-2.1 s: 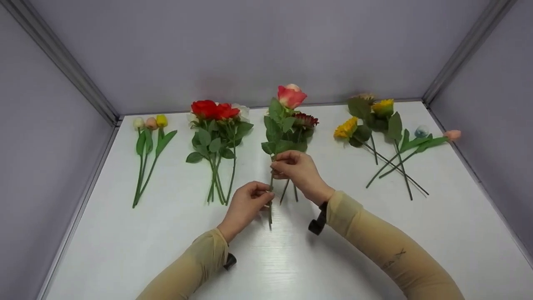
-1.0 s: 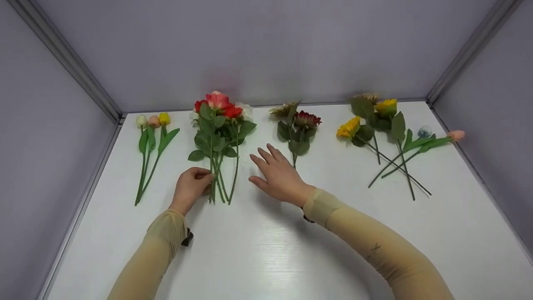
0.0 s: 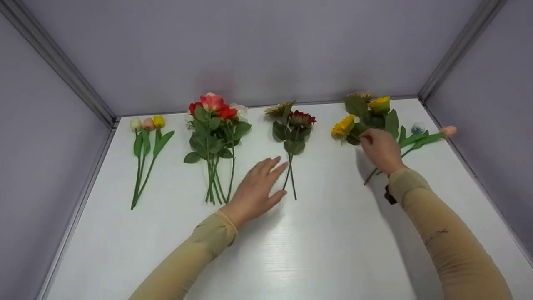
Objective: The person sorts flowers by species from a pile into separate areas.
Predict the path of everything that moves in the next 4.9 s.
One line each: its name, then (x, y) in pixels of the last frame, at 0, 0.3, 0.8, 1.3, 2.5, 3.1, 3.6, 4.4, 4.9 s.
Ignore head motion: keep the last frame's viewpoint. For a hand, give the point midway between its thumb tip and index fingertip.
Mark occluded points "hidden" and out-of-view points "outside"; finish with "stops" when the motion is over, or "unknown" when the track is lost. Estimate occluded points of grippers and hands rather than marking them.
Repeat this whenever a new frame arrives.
yellow sunflower: (364, 143) (364, 143) (369, 148) (373, 143) (308, 155) (301, 158) (305, 148) (290, 136) (292, 139)
left hand: (286, 175) (334, 203) (357, 222) (352, 218) (303, 195) (295, 197) (293, 188) (284, 160) (284, 164)
right hand: (359, 138) (376, 146) (375, 153) (380, 149) (304, 164) (297, 167) (300, 158) (314, 150) (321, 152)

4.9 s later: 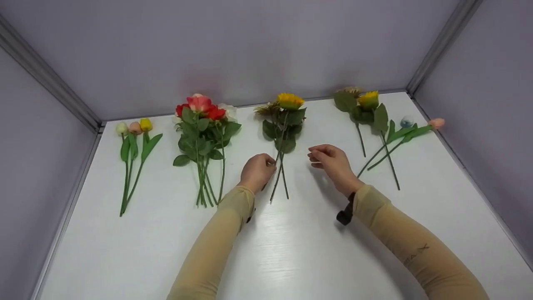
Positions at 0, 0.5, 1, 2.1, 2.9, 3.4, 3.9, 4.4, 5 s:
yellow sunflower: (382, 134) (382, 134) (382, 134) (381, 134) (342, 120) (309, 123) (303, 128) (297, 132) (294, 134)
left hand: (275, 163) (272, 159) (329, 181) (348, 217) (318, 181) (306, 182) (303, 182) (303, 184) (297, 181)
right hand: (312, 150) (332, 145) (384, 134) (380, 148) (337, 137) (305, 145) (299, 148) (296, 150) (294, 148)

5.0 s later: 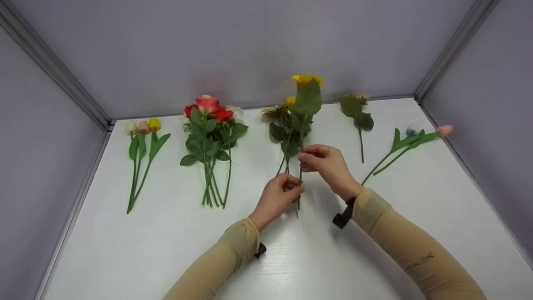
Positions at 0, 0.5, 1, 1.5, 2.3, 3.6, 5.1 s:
pale beige sunflower: (359, 122) (359, 122) (359, 122) (359, 122) (359, 122) (350, 114) (303, 152)
left hand: (303, 184) (294, 174) (296, 177) (299, 180) (345, 208) (315, 164) (303, 167)
right hand: (300, 151) (325, 151) (340, 152) (345, 152) (365, 137) (341, 153) (301, 193)

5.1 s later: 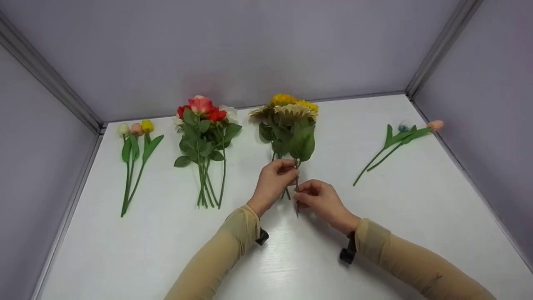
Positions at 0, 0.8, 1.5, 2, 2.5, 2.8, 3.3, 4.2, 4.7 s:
pale beige sunflower: (297, 150) (299, 145) (306, 156) stops
pink tulip: (403, 142) (403, 142) (403, 142) (403, 142) (403, 142) (403, 142) (378, 139) (319, 131) (293, 151)
left hand: (298, 165) (298, 159) (297, 163) (310, 164) (343, 212) (346, 220) (346, 218) (306, 172) (294, 188)
right hand: (296, 191) (325, 174) (327, 178) (364, 155) (398, 148) (398, 150) unknown

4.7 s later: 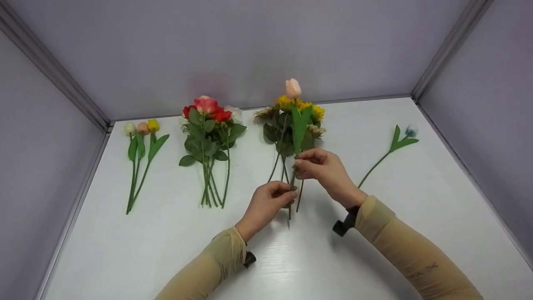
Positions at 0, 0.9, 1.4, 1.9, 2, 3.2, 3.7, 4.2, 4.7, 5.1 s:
pink tulip: (297, 152) (203, 148) (134, 161) (140, 160) stops
blue and white tulip: (390, 152) (390, 152) (390, 152) (390, 152) (390, 152) (390, 152) (391, 151) (394, 153) (382, 143) (342, 136)
left hand: (297, 190) (203, 174) (135, 176) (140, 178) (140, 178) (290, 179) (342, 224) unknown
right hand: (297, 160) (267, 173) (232, 201) (232, 205) (233, 206) (379, 147) (390, 154) (390, 158) (379, 142) (339, 137)

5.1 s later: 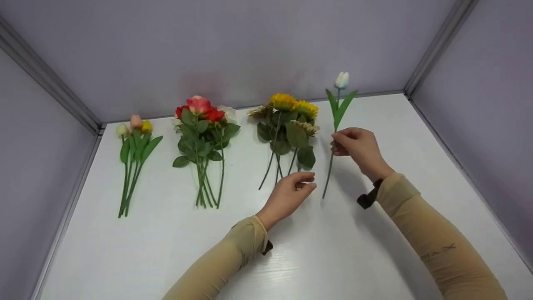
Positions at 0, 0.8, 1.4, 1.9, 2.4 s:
blue and white tulip: (335, 133) (295, 154) (272, 148) (131, 139) (122, 163)
left hand: (316, 179) (298, 190) (267, 182) (143, 169) (125, 184)
right hand: (333, 135) (296, 156) (279, 157) (238, 179) (220, 201)

